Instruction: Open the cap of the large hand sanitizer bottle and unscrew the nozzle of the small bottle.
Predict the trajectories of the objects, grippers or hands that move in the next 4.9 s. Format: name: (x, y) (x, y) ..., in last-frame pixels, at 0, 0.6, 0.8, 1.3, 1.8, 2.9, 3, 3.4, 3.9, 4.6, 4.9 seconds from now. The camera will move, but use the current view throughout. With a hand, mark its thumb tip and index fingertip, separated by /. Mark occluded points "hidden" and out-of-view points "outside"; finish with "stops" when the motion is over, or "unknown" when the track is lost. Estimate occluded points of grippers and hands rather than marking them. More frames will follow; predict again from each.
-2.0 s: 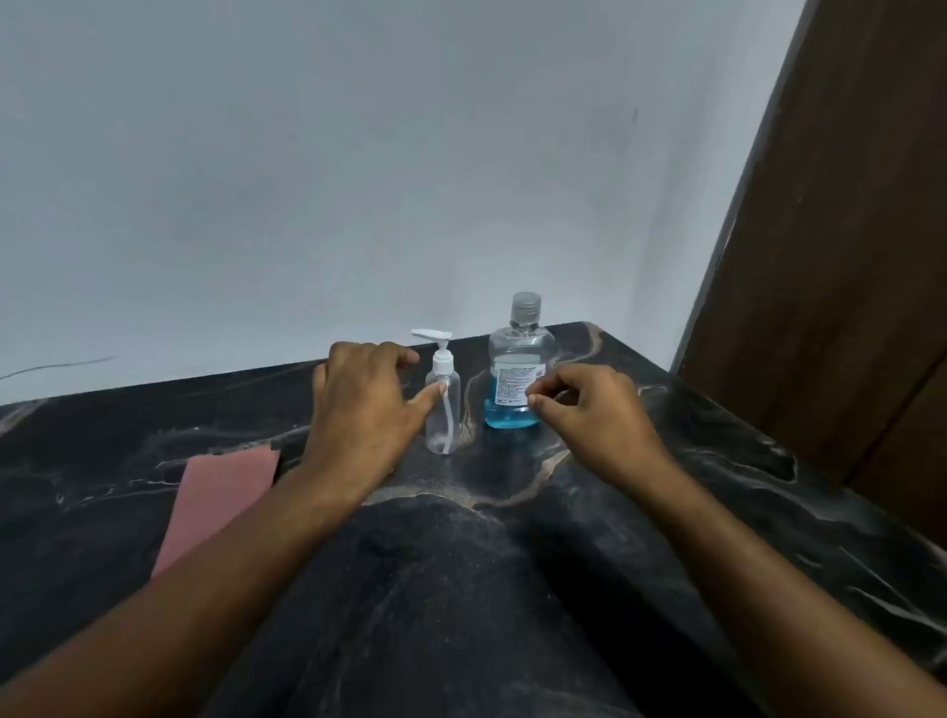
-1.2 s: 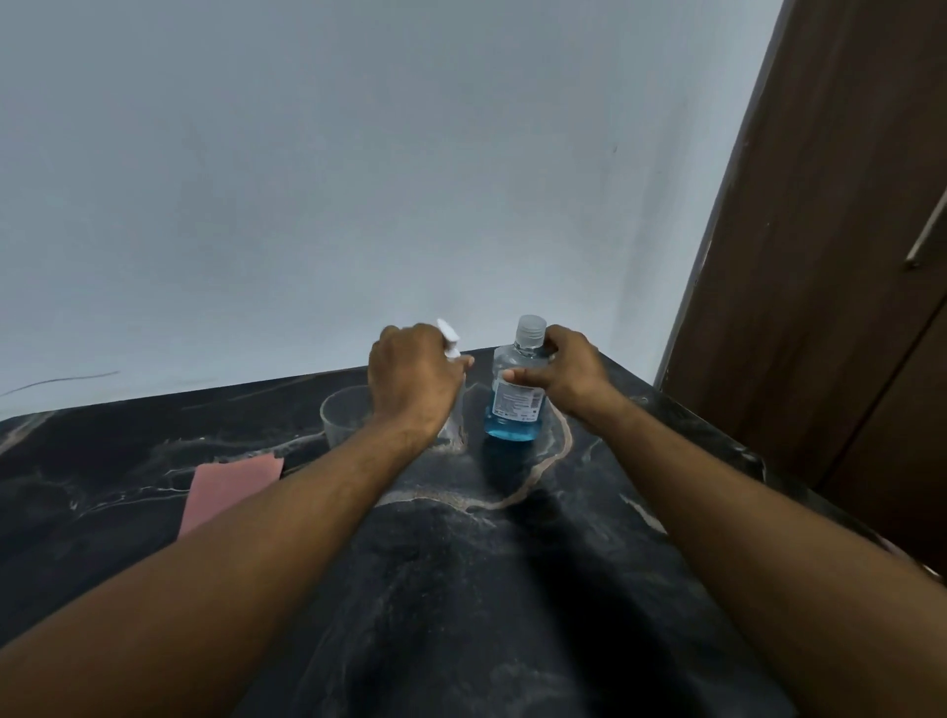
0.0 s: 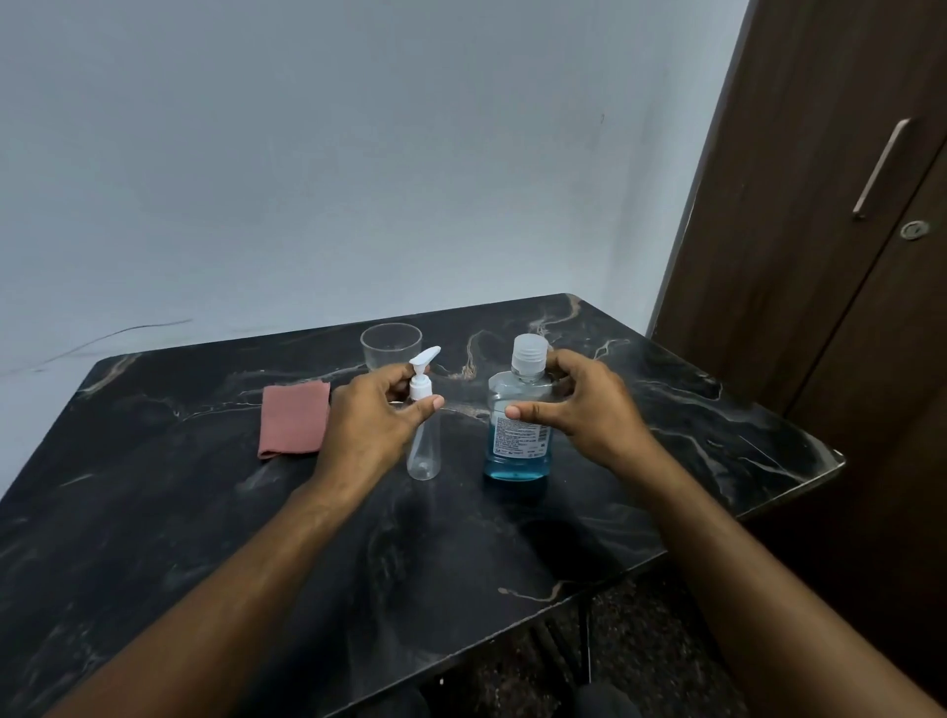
translucent bottle cap: (530, 354) (526, 355) (527, 348) (532, 349) (543, 324) (588, 456) stops
small clear bottle: (425, 440) (419, 426) (419, 426) (419, 426) (419, 426) (419, 426) (419, 426) (419, 426) (412, 433) (389, 443) (382, 447)
white pump nozzle: (422, 376) (419, 375) (419, 375) (419, 375) (419, 375) (419, 375) (419, 375) (419, 375) (417, 371) (402, 367) (393, 376)
left hand: (443, 398)/(426, 370) (518, 424)/(492, 365) (539, 392)/(511, 361) (530, 392)/(517, 376) (531, 392)/(516, 365) (531, 398)/(492, 355) (529, 417)/(480, 351) (437, 428)/(410, 406) (434, 418)/(418, 416) (436, 431)/(401, 423) (425, 433)/(394, 428)
right hand: (506, 414)/(524, 370) (497, 313)/(530, 344) (494, 344)/(535, 355) (512, 375)/(501, 331) (531, 336)/(531, 324) (575, 471)/(589, 427) (582, 458)/(593, 408) (493, 443)/(488, 422) (428, 415)/(435, 398) (395, 381)/(411, 390) (376, 399)/(392, 384)

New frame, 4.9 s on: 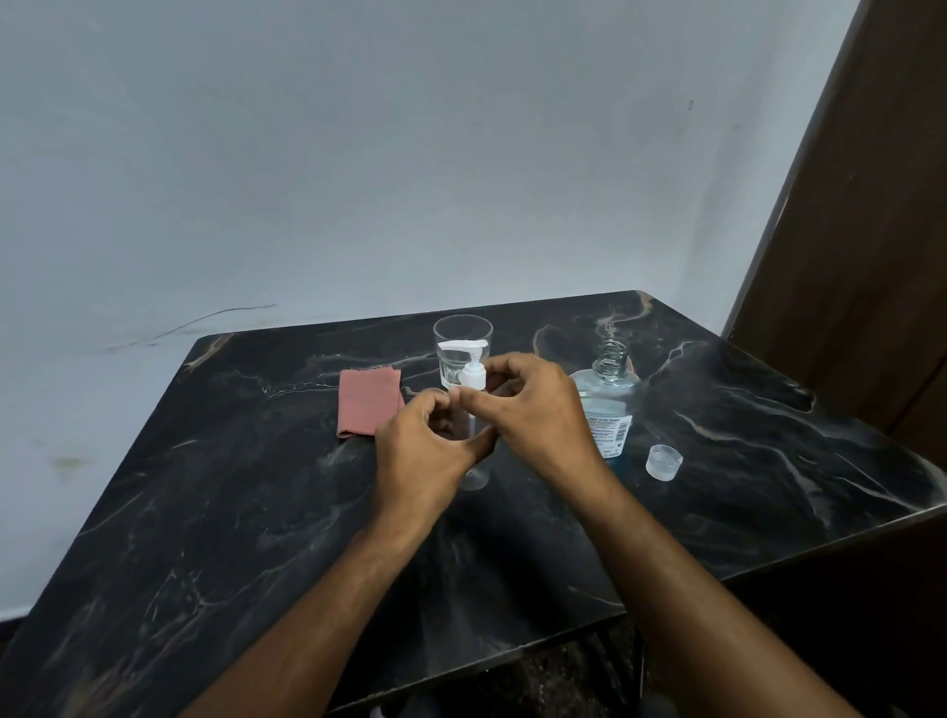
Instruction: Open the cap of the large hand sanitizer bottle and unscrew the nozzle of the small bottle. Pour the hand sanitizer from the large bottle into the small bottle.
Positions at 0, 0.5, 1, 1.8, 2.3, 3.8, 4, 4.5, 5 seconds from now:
large sanitizer bottle: (607, 410) (607, 410) (607, 410) (607, 410) (607, 410) (623, 382) (622, 386) (617, 389) (614, 385)
small clear bottle: (472, 437) (473, 442) (466, 441) (422, 447) (440, 444) (521, 405) (518, 410) stops
white pump nozzle: (472, 367) (476, 363) (472, 349) (449, 355) (515, 403) hidden hidden (427, 442) (427, 442)
left hand: (501, 425)/(471, 418) (504, 428)/(469, 419) (503, 433)/(471, 416) (454, 455)/(420, 415) (473, 454)/(440, 412) (541, 416)/(530, 383) (538, 426)/(529, 387) (543, 432)/(532, 395) (541, 431)/(530, 387)
right hand: (456, 389)/(471, 375) (459, 386)/(479, 365) (467, 367)/(470, 356) (463, 369)/(456, 340) (462, 442)/(453, 437) (588, 407)/(610, 352) (602, 411)/(606, 356) stops

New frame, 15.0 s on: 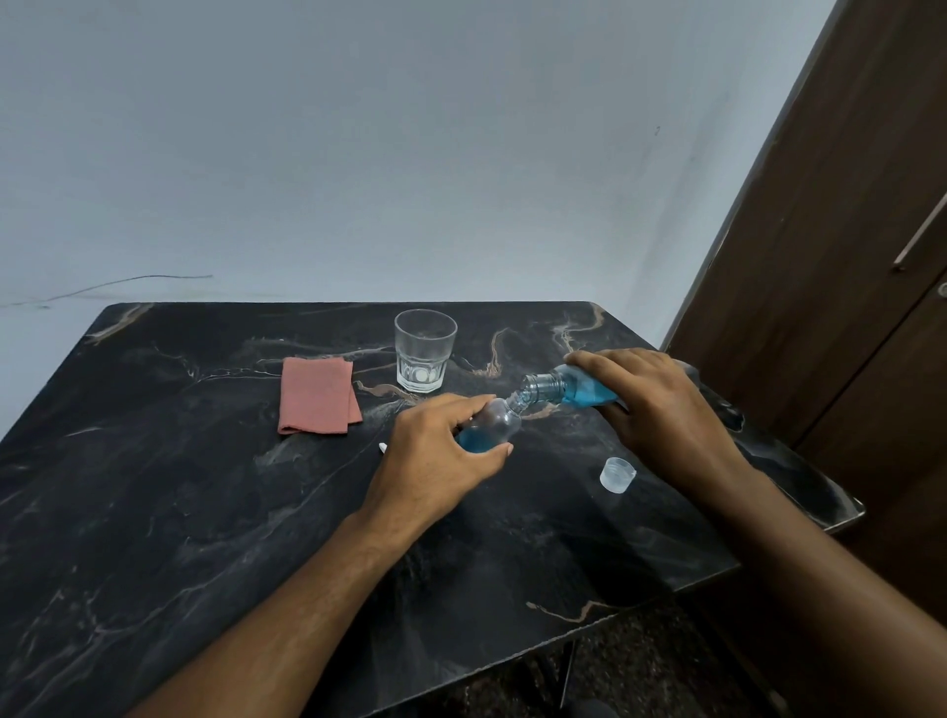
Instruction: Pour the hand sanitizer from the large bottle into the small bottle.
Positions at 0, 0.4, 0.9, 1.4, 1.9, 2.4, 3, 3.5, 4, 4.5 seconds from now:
right hand: (593, 404)/(578, 353) (593, 405)/(578, 353) (593, 403)/(578, 351) (593, 401)/(577, 351) (592, 403)/(577, 352) (593, 399)/(575, 350) (592, 401)/(574, 350) (592, 399)/(575, 349) (578, 400)/(567, 350) (563, 410)/(561, 355)

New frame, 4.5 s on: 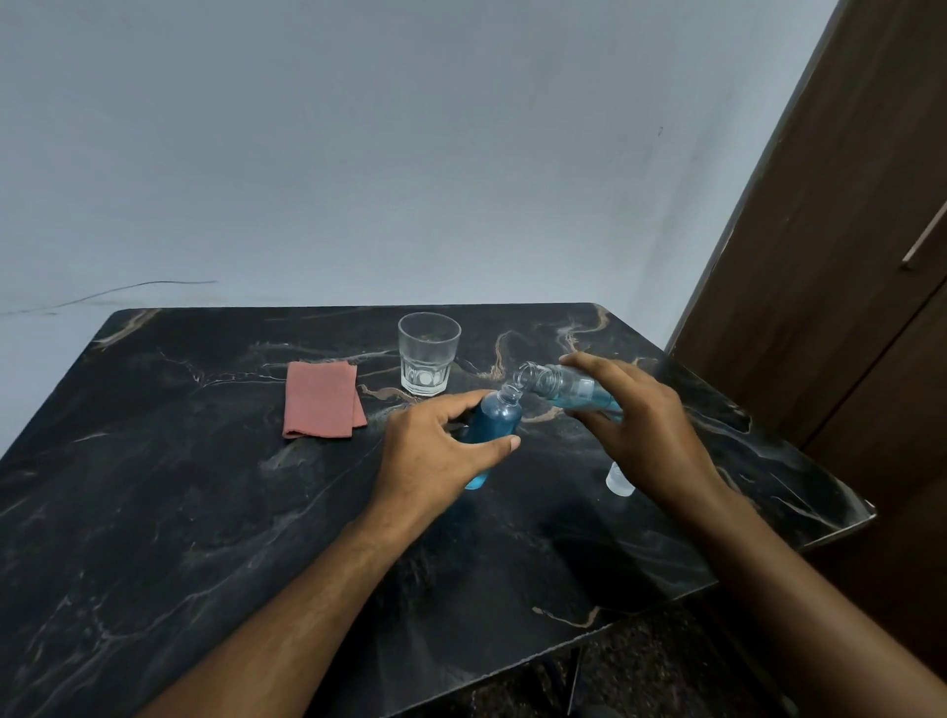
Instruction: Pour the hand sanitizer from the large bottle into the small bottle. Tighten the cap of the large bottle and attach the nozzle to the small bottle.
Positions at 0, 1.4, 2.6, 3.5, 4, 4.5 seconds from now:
large sanitizer bottle: (586, 391) (575, 444) (591, 449) (590, 450) (586, 449) (622, 428)
translucent bottle cap: (620, 480) hidden (651, 366) (613, 366) (605, 374) (643, 361)
small clear bottle: (488, 432) (499, 450) (537, 480) stops
left hand: (517, 441)/(499, 390) (518, 459)/(490, 420) (603, 417)/(577, 373) (611, 420)/(569, 383) (603, 419)/(572, 379) (518, 361)/(509, 353)
right hand: (569, 413)/(566, 357) (557, 475)/(588, 406) (637, 378)/(634, 318) (559, 365)/(624, 361) (598, 456)/(596, 380) (622, 426)/(627, 392)

